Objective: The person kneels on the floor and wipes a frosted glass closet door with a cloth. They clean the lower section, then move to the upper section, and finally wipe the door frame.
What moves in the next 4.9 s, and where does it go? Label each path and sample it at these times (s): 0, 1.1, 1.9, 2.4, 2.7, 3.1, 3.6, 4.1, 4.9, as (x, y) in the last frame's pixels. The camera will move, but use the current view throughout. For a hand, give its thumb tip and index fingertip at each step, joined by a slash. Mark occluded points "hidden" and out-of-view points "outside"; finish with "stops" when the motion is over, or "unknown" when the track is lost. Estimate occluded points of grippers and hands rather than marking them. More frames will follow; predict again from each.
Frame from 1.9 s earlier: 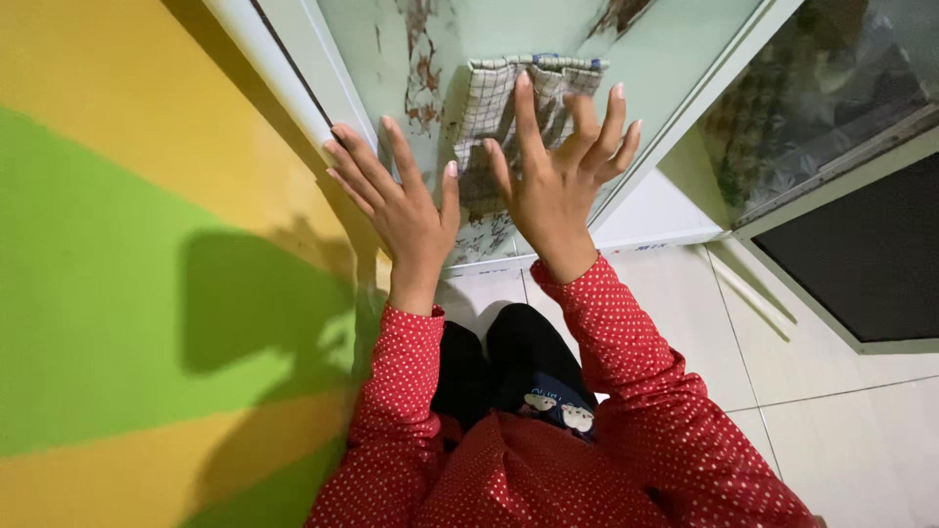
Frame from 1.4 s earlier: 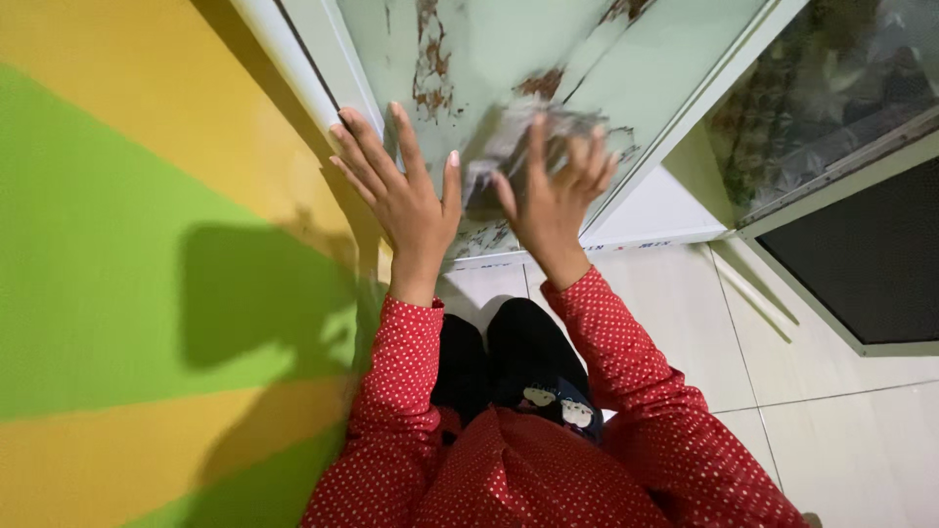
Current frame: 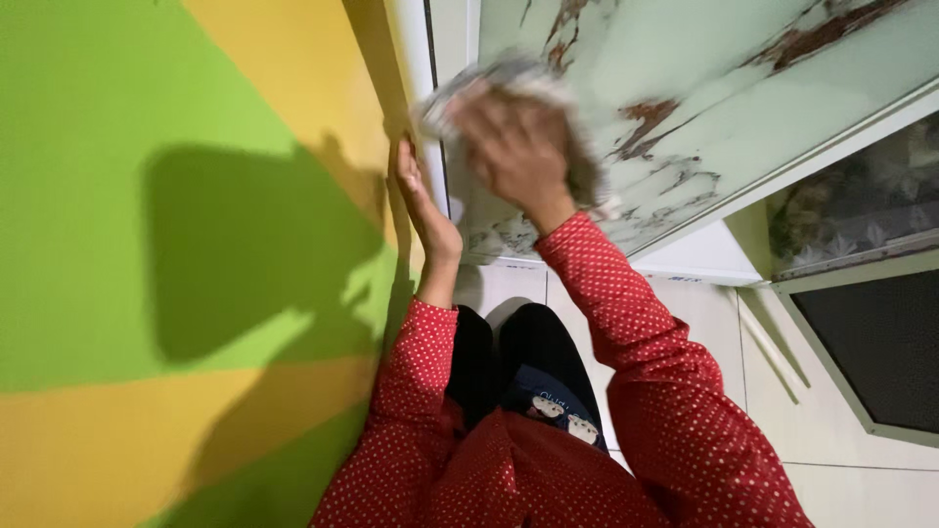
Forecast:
checkered cloth: (514, 117) (565, 222) (600, 230) (580, 237) (603, 229) (513, 241) (633, 278) (495, 257) (685, 271)
left hand: (411, 185)/(408, 147) (484, 190)/(418, 169) (509, 194)/(413, 176) (513, 185)/(413, 169) (501, 197)/(422, 179) (491, 220)/(441, 200) (506, 264)/(508, 273) (478, 262)/(495, 258) (566, 273)/(574, 268)
right hand: (485, 150)/(463, 121) (538, 235)/(513, 213) (569, 246)/(545, 227) (557, 237)/(615, 241) (608, 228)/(650, 241) (524, 234)/(553, 236) (613, 254)/(638, 249) (531, 277)/(574, 263) (645, 260)/(639, 246)

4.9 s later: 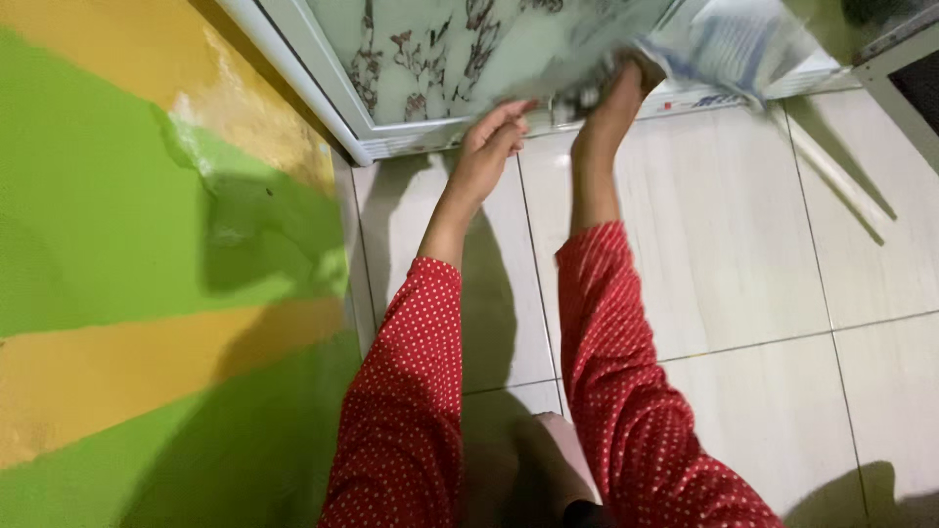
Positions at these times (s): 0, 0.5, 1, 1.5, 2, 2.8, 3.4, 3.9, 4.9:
checkered cloth: (697, 56) (529, 28) (651, 246) (882, 430) outside outside hidden outside (929, 319)
mirrored closet door with dark back: (910, 95) (910, 95) (910, 95) (910, 95) (910, 95) outside (490, 312) (447, 251) (264, 362)
left hand: (512, 122)/(526, 110) (370, 120)/(358, 110) (489, 156)/(475, 126) outside outside unknown
right hand: (629, 60)/(620, 41) (515, 87)/(526, 57) (686, 260)/(675, 244) (930, 458)/(899, 434) outside outside unknown

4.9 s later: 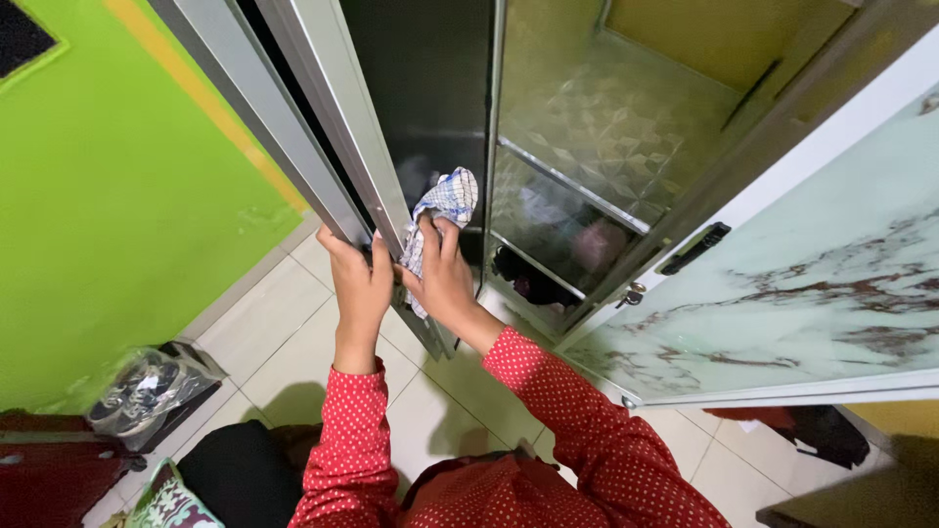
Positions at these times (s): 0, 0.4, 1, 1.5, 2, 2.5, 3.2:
checkered cloth: (443, 210) (407, 203) (406, 201) (410, 200) (445, 209) (587, 228) (783, 229)
mirrored closet door with dark back: (264, 125) (235, 119) (243, 118) (238, 110) (283, 142) (502, 153) (638, 107)
mirrored closet door with dark back: (418, 125) (387, 115) (394, 117) (394, 111) (407, 125) (603, 165) (806, 191)
left hand: (377, 235)/(336, 211) (334, 215)/(294, 194) (334, 202)/(292, 180) (333, 192)/(286, 170) (337, 192)/(283, 177) (508, 242)/(488, 219) (602, 252)/(589, 216)
right hand: (398, 269)/(427, 214) (357, 252)/(388, 201) (357, 242)/(388, 195) (357, 243)/(390, 199) (401, 260)/(432, 215) (552, 268)/(579, 235) (741, 238)/(800, 224)

